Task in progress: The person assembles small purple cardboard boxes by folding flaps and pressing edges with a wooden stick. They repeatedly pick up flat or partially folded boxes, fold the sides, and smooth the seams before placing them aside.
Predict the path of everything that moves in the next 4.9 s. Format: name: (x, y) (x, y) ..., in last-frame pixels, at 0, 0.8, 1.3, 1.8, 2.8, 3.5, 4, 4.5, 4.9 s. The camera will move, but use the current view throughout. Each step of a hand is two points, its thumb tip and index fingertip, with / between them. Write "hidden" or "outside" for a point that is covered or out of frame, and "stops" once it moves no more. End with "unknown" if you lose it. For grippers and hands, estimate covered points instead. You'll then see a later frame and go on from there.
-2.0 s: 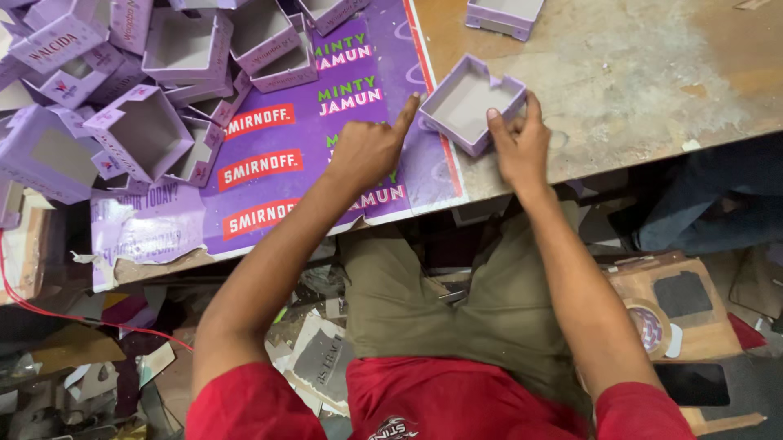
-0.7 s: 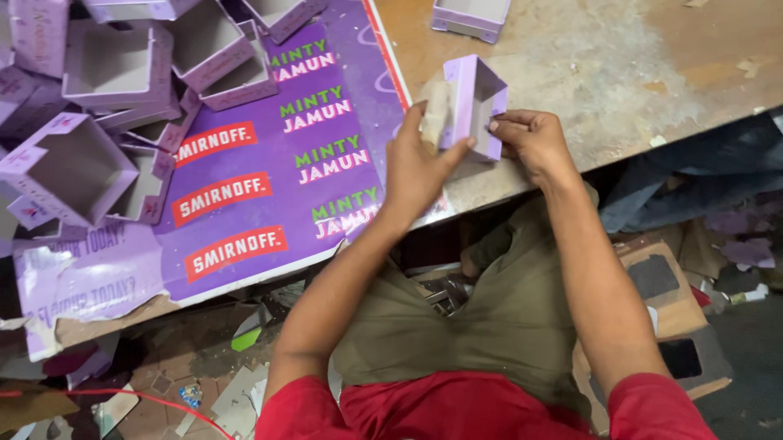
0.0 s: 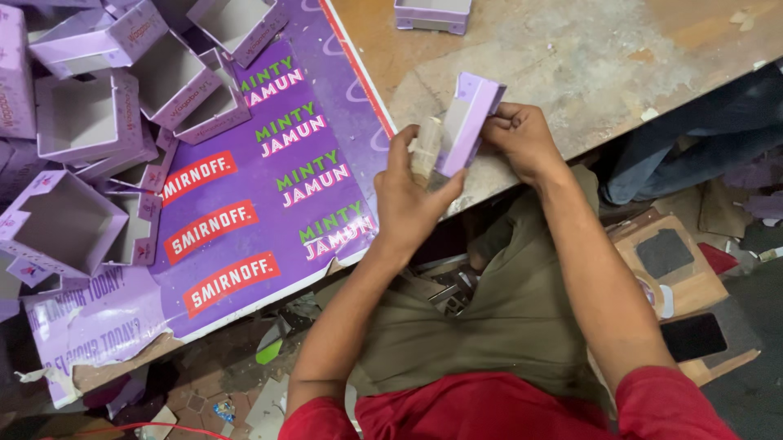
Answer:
small purple cardboard box: (466, 125) (449, 123) (448, 119) (436, 121) (490, 156) (470, 195) (278, 84) hidden hidden
flat wooden stick: (425, 152) (404, 130) (412, 135) (436, 164) (411, 136) (460, 135) (359, 125) (246, 114) (366, 132)
left hand: (462, 170)/(419, 122) (403, 146)/(395, 118) (402, 163)/(402, 132) (427, 194)/(426, 163) (404, 148)/(404, 132) (461, 148)/(450, 139) (250, 98)/(237, 103) (268, 106)/(278, 114) (375, 133)/(363, 127)
right hand: (479, 128)/(471, 117) (480, 138)/(488, 97) (476, 144)/(480, 115) (444, 130)/(466, 84) (520, 131)/(507, 125) (490, 162)/(479, 150) (506, 134)/(492, 126) (509, 126)/(500, 119) (506, 125)/(499, 117)

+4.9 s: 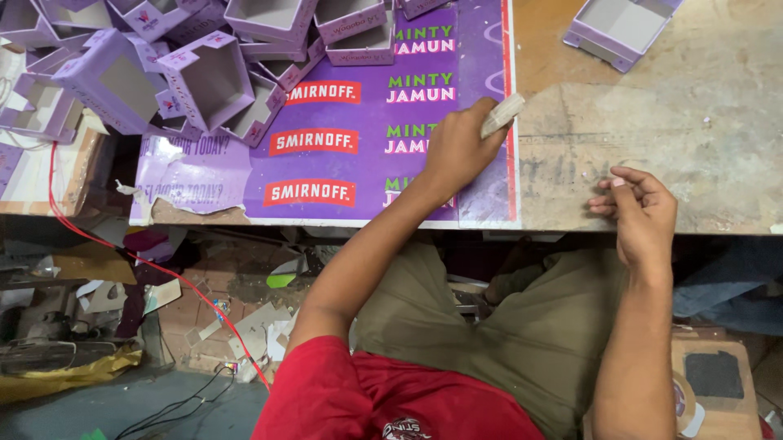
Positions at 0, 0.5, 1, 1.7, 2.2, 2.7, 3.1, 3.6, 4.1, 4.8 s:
small purple cardboard box: (619, 27) (619, 27) (619, 27) (576, 66) (570, 66) (562, 36) (550, 36) (593, 45) (580, 45) (515, 72)
flat wooden stick: (495, 120) (508, 84) (505, 80) (517, 65) (528, 85) (507, 53) (506, 53) (529, 84) (527, 84) (490, 46)
left hand: (504, 125)/(494, 114) (522, 84)/(512, 65) (519, 80)/(509, 70) (527, 69)/(517, 39) (521, 81)/(520, 40) (512, 38)/(501, 7) (512, 47)/(493, 2) (536, 86)/(529, 70) (536, 90)/(523, 81) (474, 52)/(492, 24)
right hand: (617, 181)/(613, 171) (608, 181)/(605, 174) (612, 137)/(608, 138) (598, 60)/(618, 39) (600, 59)/(611, 30) (556, 59)/(578, 25) (590, 53)/(612, 22) (626, 29)/(646, 6) (617, 40)/(615, 19) (619, 34)/(613, 37)

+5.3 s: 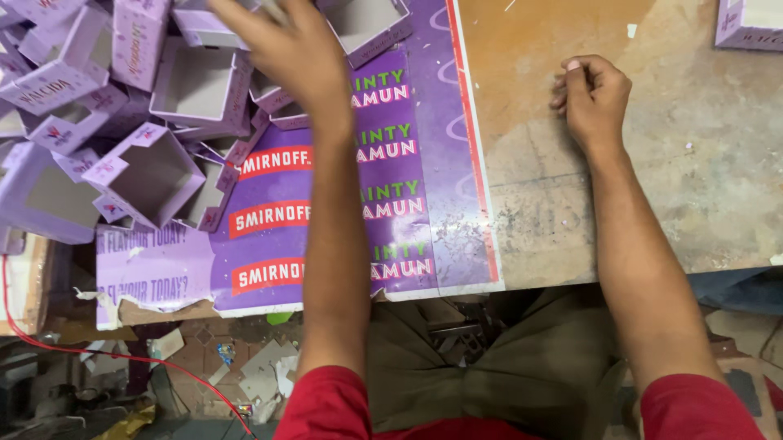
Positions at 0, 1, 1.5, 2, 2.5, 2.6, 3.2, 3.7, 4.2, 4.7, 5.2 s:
small purple cardboard box: (750, 22) (734, 34) (627, 81) (606, 86) (532, 87) (531, 83) (473, 46) (459, 52) (464, 51) (474, 65) (462, 66)
flat wooden stick: (274, 11) (435, 84) (442, 83) (444, 82) (437, 85) (433, 81) (421, 90) (431, 70) (466, 81) (423, 87) (395, 73)
left hand: outside (435, 86)/(429, 71) (441, 82)/(433, 71) (448, 84)/(436, 78) (448, 84)/(436, 75) (446, 84)/(437, 73) (435, 91)/(435, 65) (427, 85)/(423, 79) (462, 111)/(460, 93) (409, 106)/(412, 91) (413, 66)/(409, 68)
right hand: (571, 61)/(563, 68) (695, 63)/(719, 53) (641, 103)/(673, 88) (662, 92)/(669, 48) (553, 83)/(573, 47) (553, 85)/(576, 55) (499, 60)/(513, 20) (486, 66)/(488, 39) (490, 62)/(498, 36) (504, 66)/(502, 34) (482, 104)/(487, 27)

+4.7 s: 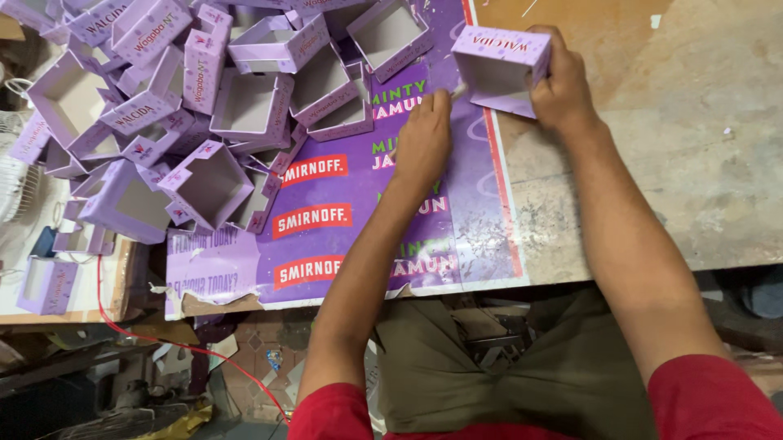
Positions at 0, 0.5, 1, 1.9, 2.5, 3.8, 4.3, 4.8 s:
small purple cardboard box: (500, 70) (486, 69) (472, 74) (454, 86) (524, 75) (535, 69) (533, 67) (498, 71)
flat wooden stick: (453, 95) (426, 85) (421, 102) (417, 112) (473, 111) (479, 120) (480, 101) (497, 121)
left hand: (440, 114)/(442, 100) (443, 76)/(439, 79) (433, 111)/(424, 109) (412, 127)/(410, 121) (458, 141)/(459, 125) (469, 140)/(459, 119) (467, 128)/(462, 106) (473, 147)/(477, 119)
right hand: (533, 69)/(529, 38) (510, 107)/(512, 33) (500, 95)/(499, 45) (479, 118)/(480, 57) (543, 56)/(560, 29) (575, 58)/(618, 8) (548, 77)/(591, 11) (537, 77)/(536, 43)

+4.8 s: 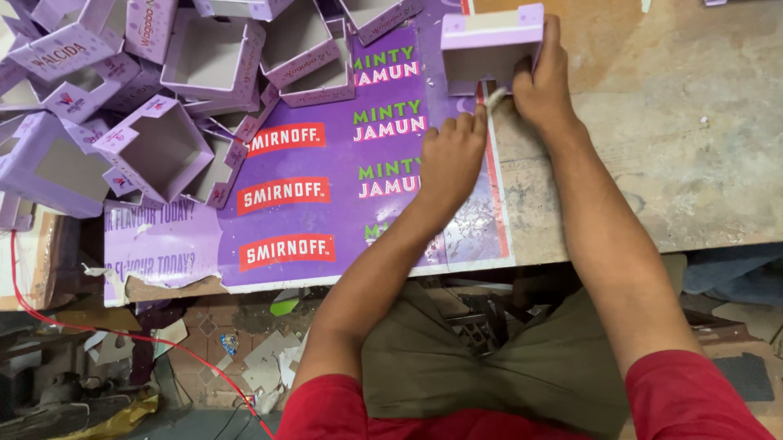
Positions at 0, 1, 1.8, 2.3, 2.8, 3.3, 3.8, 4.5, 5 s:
small purple cardboard box: (492, 49) (483, 63) (505, 68) (480, 68) (460, 67) (454, 78) (451, 70) (448, 77) (484, 69)
flat wooden stick: (491, 101) (484, 108) (454, 94) (495, 114) (438, 85) (472, 126) (443, 134) (436, 105) (482, 100)
left hand: (465, 128)/(470, 98) (467, 134)/(470, 116) (442, 122)/(443, 93) (476, 138)/(478, 119) (434, 117)/(429, 107) (457, 147)/(457, 131) (456, 142)/(456, 132) (439, 134)/(438, 127) (464, 132)/(469, 103)
right hand: (531, 59)/(534, 22) (499, 68)/(526, 12) (527, 54)/(534, 32) (509, 69)/(508, 28) (489, 84)/(493, 32) (488, 93)/(483, 43) (479, 96)/(481, 44) (483, 92)/(482, 46) (519, 70)/(510, 48)

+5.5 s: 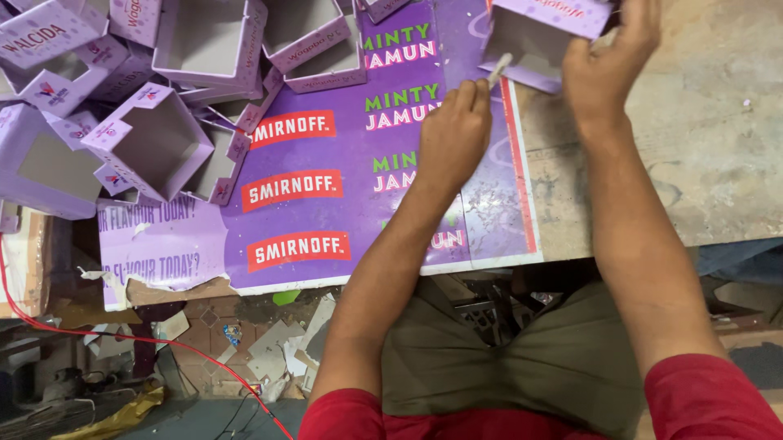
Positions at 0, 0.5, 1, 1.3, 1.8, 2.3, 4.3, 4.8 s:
small purple cardboard box: (544, 39) (498, 46) (498, 46) (514, 40) (502, 44) (511, 47) hidden hidden
flat wooden stick: (495, 73) (490, 85) (447, 75) (483, 79) (459, 65) (487, 81) (416, 134) (438, 75)
left hand: (480, 103)/(479, 81) (482, 119)/(483, 112) (439, 106)/(438, 84) (459, 109)/(466, 82) (453, 97)/(451, 73) (471, 110)/(474, 90) (443, 90)/(438, 85) (440, 98)/(432, 85)
right hand: (594, 30)/outside (526, 59)/(534, 11) (509, 79)/(544, 11) (552, 28)/(565, 17) (533, 51)/(544, 11) (531, 43)/outside outside outside

